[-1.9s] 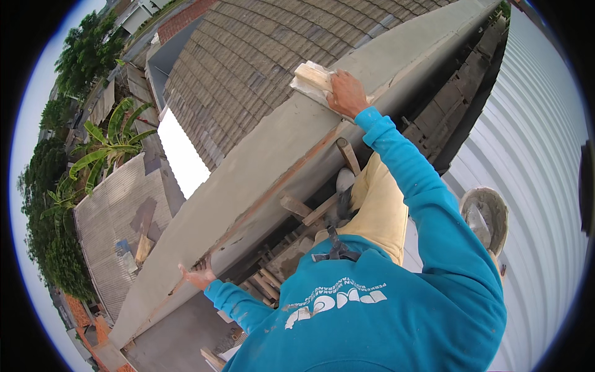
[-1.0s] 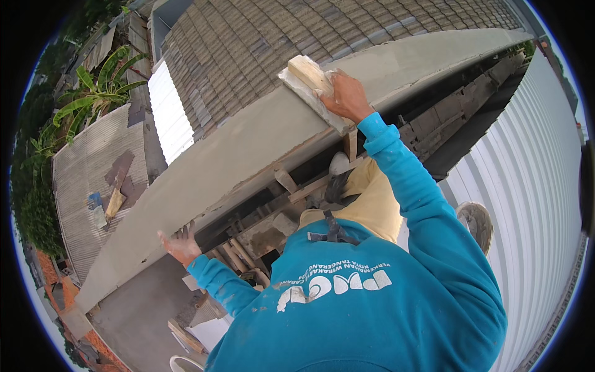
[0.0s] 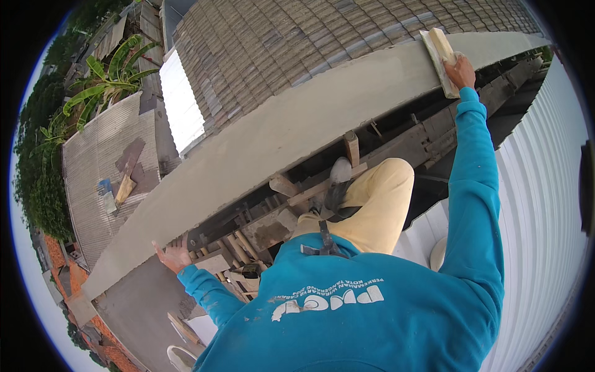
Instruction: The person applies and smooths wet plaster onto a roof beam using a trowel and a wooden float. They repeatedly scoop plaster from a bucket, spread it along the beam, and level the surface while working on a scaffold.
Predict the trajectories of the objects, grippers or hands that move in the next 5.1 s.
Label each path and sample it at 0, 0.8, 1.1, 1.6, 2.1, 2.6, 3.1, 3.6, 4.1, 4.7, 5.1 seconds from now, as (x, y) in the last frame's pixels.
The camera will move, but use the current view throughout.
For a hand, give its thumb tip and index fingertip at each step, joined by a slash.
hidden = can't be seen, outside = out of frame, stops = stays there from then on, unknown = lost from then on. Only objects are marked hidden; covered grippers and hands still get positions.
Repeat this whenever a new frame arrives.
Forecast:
wooden plastering float: (441, 61) (211, 186) (289, 92) (337, 89) (205, 180) (412, 65) (305, 110) (212, 203) (391, 73) (323, 93) (202, 187)
right hand: (439, 58)/(449, 56) (216, 191)/(221, 174) (294, 97)/(309, 84) (335, 87)/(352, 80) (212, 183)/(218, 164) (410, 61)/(421, 61) (305, 111)/(322, 98) (214, 206)/(220, 184) (388, 71)/(396, 67) (322, 94)/(339, 87) (203, 193)/(210, 178)

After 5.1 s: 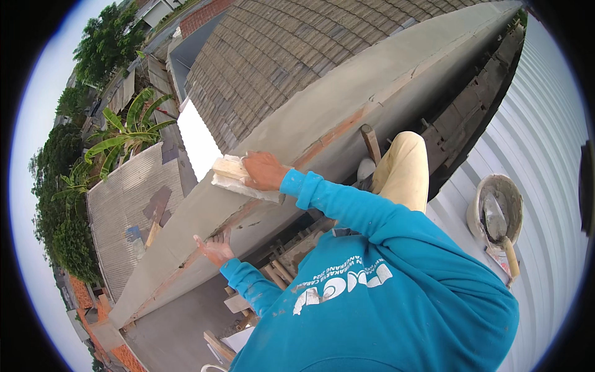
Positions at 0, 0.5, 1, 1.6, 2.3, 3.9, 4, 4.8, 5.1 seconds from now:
wooden plastering float: (244, 179) (314, 126) (434, 120) (440, 102) (414, 51) (425, 37) (423, 36) (376, 78) (434, 34)
left hand: (194, 239)/(209, 234) (198, 237)/(209, 233) (293, 175)/(288, 167) (321, 135)/(294, 103) (327, 142)/(299, 105) (335, 132)/(298, 109) (335, 132)/(298, 109) unknown
right hand: (245, 183)/(250, 170) (321, 121)/(309, 122) (436, 127)/(433, 116) (449, 106)/(440, 98) (414, 50)/(421, 52) (421, 35)/(430, 34) (418, 37)/(427, 36) (390, 82)/(393, 66) (433, 35)/(438, 31)

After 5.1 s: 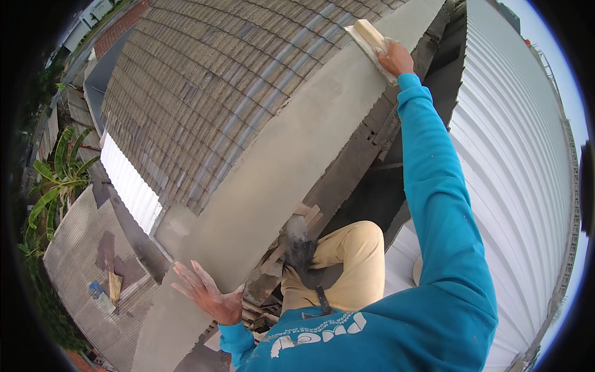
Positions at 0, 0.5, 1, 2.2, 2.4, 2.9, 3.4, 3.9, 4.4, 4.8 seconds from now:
wooden plastering float: (375, 50) (379, 73) (347, 109) (311, 122) (312, 89) (322, 91) (296, 108) (334, 84) (330, 92) (332, 157)
left hand: (249, 283)/(193, 261) (248, 282)/(194, 265) (241, 283)/(193, 267) (255, 278)/(197, 256) (255, 275)/(198, 252) (253, 271)/(199, 251) (250, 269)/(198, 252) (250, 270)/(196, 251) stops
right hand: (373, 53)/(381, 44) (382, 76)/(390, 59) (362, 110)/(365, 81) (320, 127)/(324, 98) (318, 94)/(323, 73) (323, 94)/(331, 81) (302, 114)/(305, 96) (334, 88)/(340, 78) (335, 98)/(339, 83) (340, 157)/(343, 138)

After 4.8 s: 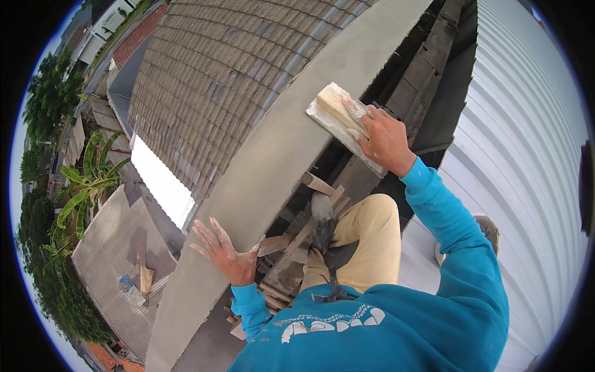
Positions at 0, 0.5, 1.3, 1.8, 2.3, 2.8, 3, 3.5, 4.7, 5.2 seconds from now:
wooden plastering float: (346, 126) (379, 43) (365, 80) (315, 126) (310, 160) (326, 76) (325, 175) (316, 110) (343, 61) (353, 52)
left hand: (266, 237)/(212, 218) (265, 239)/(213, 217) (248, 281)/(240, 273) (226, 286)/(221, 274) (228, 287)/(231, 285) (230, 292)/(231, 287) (230, 293)/(232, 287) (230, 289)/(230, 282) (228, 291)/(235, 290) (232, 289)/(225, 278)
right hand: (353, 125)/(355, 107) (379, 41)/(386, 37) (364, 84)/(371, 73) (322, 131)/(321, 113) (319, 163)/(322, 145) (325, 79)/(336, 68) (330, 175)/(330, 148) (318, 112)/(327, 96) (343, 64)/(352, 53) (350, 51)/(361, 44)

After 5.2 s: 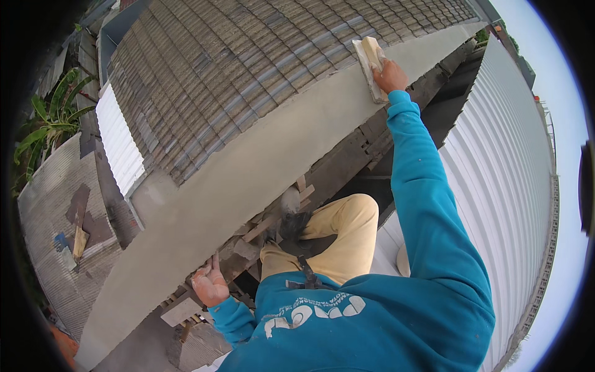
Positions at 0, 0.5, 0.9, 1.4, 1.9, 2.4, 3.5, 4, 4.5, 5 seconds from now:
wooden plastering float: (373, 69) (358, 101) (349, 97) (347, 65) (334, 84) (285, 161) (233, 255) (306, 242) (321, 208) (318, 211)
left hand: (204, 267)/(197, 254) (202, 272)/(201, 265) (205, 272)/(203, 265) (207, 269)/(193, 246) (208, 272)/(193, 251) (208, 273)/(193, 251) (204, 264)/(191, 241) (203, 251)/(202, 236) (394, 363)/(413, 324) outside
right hand: (372, 67)/(381, 65) (367, 106)/(375, 94) (356, 100)/(364, 90) (345, 66)/(354, 61) (337, 87)/(346, 78) (300, 165)/(300, 143) (246, 260)/(233, 245) (312, 241)/(311, 214) (332, 207)/(323, 193) (325, 207)/(320, 194)

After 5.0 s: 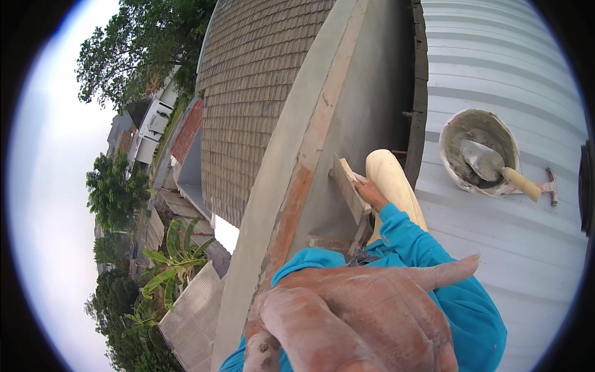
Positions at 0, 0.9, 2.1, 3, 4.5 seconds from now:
wooden plastering float: (350, 189) (345, 184) hidden hidden (305, 218)
left hand: outside (269, 248)/(302, 190) (277, 235)/(260, 232) (252, 290)/(240, 296) (298, 237)/(296, 223)

